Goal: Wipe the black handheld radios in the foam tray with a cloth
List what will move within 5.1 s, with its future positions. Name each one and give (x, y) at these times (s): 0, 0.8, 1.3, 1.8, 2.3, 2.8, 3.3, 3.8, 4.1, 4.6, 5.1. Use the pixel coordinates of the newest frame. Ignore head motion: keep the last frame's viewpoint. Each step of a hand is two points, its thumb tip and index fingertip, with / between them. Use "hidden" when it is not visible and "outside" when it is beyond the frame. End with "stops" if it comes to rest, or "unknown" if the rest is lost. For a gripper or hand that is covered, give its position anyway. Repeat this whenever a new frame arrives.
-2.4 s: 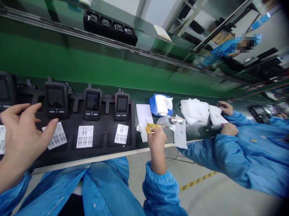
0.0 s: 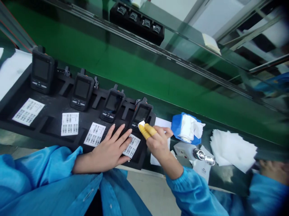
small white cleaning wipe: (142, 124) (134, 130) (116, 98) (111, 98) (114, 99) (107, 98) (107, 119) (110, 101) (100, 117) (116, 111) (98, 93)
left hand: (129, 158)/(132, 139) (129, 158)/(132, 139) (105, 148)/(104, 130) (105, 148)/(105, 130) (105, 146)/(105, 130) (104, 145)/(105, 129) (104, 145)/(105, 129) (103, 146)/(105, 130) (99, 144)/(99, 133) (101, 144)/(101, 135) (85, 140)/(88, 129)
right hand: (149, 133)/(140, 131) (145, 138)/(136, 136) (124, 107)/(118, 106) (116, 109)/(112, 109) (124, 105)/(118, 105) (114, 109)/(108, 107) (115, 123)/(110, 123) (115, 112)/(109, 111) (105, 123)/(103, 123) (122, 120)/(115, 118) (110, 103)/(101, 100)

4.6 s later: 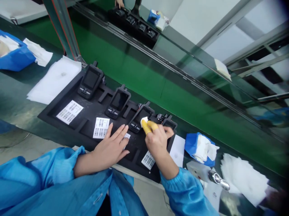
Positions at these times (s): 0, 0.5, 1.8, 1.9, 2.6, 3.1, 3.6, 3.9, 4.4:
small white cleaning wipe: (144, 121) (135, 103) (124, 98) (126, 101) (121, 105) (115, 99) (125, 99) (112, 117) (95, 78)
left hand: (127, 149)/(127, 140) (117, 144)/(119, 134) (110, 139)/(110, 127) (110, 139)/(110, 127) (110, 139)/(110, 127) (110, 140)/(110, 128) (110, 139)/(110, 128) (110, 139)/(109, 128) (85, 118)/(87, 110)
right hand: (150, 130)/(142, 127) (145, 114)/(136, 109) (131, 103)/(126, 101) (131, 110)/(125, 107) (125, 114)/(119, 110) (119, 107)/(116, 106) (131, 104)/(126, 103) (119, 125)/(113, 121) (101, 87)/(98, 89)

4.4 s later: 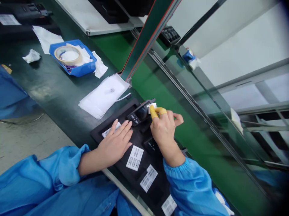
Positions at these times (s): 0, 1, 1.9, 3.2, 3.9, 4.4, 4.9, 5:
small white cleaning wipe: (153, 107) (153, 110) (138, 111) (179, 149) (193, 210) stops
black foam tray loaded with four screen-up radios and labels: (142, 157) (142, 157) (142, 157) (142, 157) (148, 151) (145, 142) (187, 113) (185, 111)
left hand: (131, 142)/(132, 132) (128, 140)/(130, 135) (128, 141)/(130, 135) (120, 130)/(123, 127) (123, 118)/(113, 122) unknown
right hand: (157, 118)/(150, 117) (157, 118)/(151, 116) (141, 120)/(136, 114) (193, 173)/(185, 165) (192, 212)/(189, 205) (205, 213)/(195, 200) (222, 153)/(218, 152) (217, 145)/(218, 146)

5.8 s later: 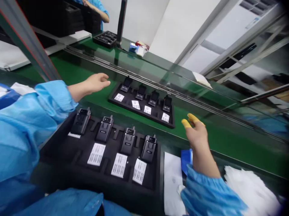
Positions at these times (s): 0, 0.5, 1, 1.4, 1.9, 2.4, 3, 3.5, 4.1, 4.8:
small white cleaning wipe: (180, 190) (180, 190) (180, 190) (183, 185) (231, 207) (226, 201) (153, 173) (156, 174) (161, 170) (155, 169)
black handheld radio: (149, 149) (149, 149) (149, 149) (149, 149) (152, 139) (148, 159) (146, 180) (148, 179) (152, 150) (151, 150)
left hand: (109, 83)/(108, 79) (92, 161)/(97, 154) (111, 165)/(117, 151) (133, 159)/(134, 146) (163, 154)/(159, 132) (146, 172)/(155, 150) (143, 187)/(158, 174) (145, 187)/(158, 174) (152, 166)/(153, 146) (140, 142)/(133, 122)
right hand: (182, 121)/(187, 117) (147, 185)/(147, 173) (173, 194)/(170, 181) (196, 205)/(191, 196) outside/(228, 209) (231, 215)/(228, 207) (173, 198)/(159, 191) (171, 197)/(162, 194) (169, 186)/(163, 176) (162, 183)/(157, 177)

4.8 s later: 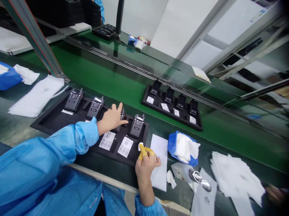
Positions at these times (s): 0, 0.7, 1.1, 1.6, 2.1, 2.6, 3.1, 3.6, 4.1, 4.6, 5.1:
small white cleaning wipe: (140, 146) (127, 134) (114, 131) (123, 134) (126, 143) (125, 145) (126, 146) stops
black handheld radio: (119, 119) (114, 138) (113, 141) (114, 140) (119, 119) (115, 121) stops
black handheld radio: (95, 108) (95, 108) (95, 108) (95, 108) (95, 108) (97, 107) (92, 119) (96, 122) (100, 109) stops
black handheld radio: (74, 100) (74, 100) (74, 100) (74, 100) (74, 100) (74, 100) (74, 100) (74, 100) (74, 100) (76, 99) (75, 112)
left hand: (127, 121)/(121, 102) (109, 146)/(121, 131) (108, 146)/(121, 132) (108, 147)/(121, 133) (123, 121)/(119, 104) (101, 112)/(95, 92) (96, 126)/(96, 110) (97, 125)/(98, 111) (105, 111)/(100, 93) (80, 106)/(73, 89) (79, 117)/(74, 99)
right hand: (144, 156)/(140, 151) (135, 148)/(128, 137) (125, 145)/(117, 143) (132, 147)/(125, 140) (131, 154)/(128, 153) (131, 153)/(128, 153) (131, 153)/(129, 153) (131, 154)/(129, 151) (131, 154)/(129, 154) (132, 153)/(129, 148) (131, 154)/(127, 147)

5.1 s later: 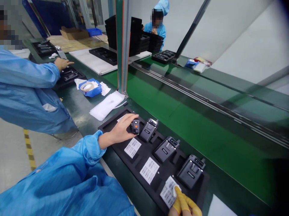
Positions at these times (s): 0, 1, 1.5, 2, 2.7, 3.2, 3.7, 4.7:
small white cleaning wipe: (177, 190) outside outside (226, 175) (200, 154) (203, 153) (211, 162) (220, 166)
black handheld radio: (135, 126) (134, 115) (133, 111) stops
left hand: (137, 132)/(139, 115) (176, 150)/(178, 140) (168, 143)/(173, 141) (187, 209)/(192, 187) (187, 199)/(194, 186) stops
right hand: (180, 200)/(177, 188) outside outside (238, 194)/(225, 186) (212, 170)/(201, 168) (213, 168)/(202, 167) (219, 179)/(209, 178) (228, 181)/(218, 179)

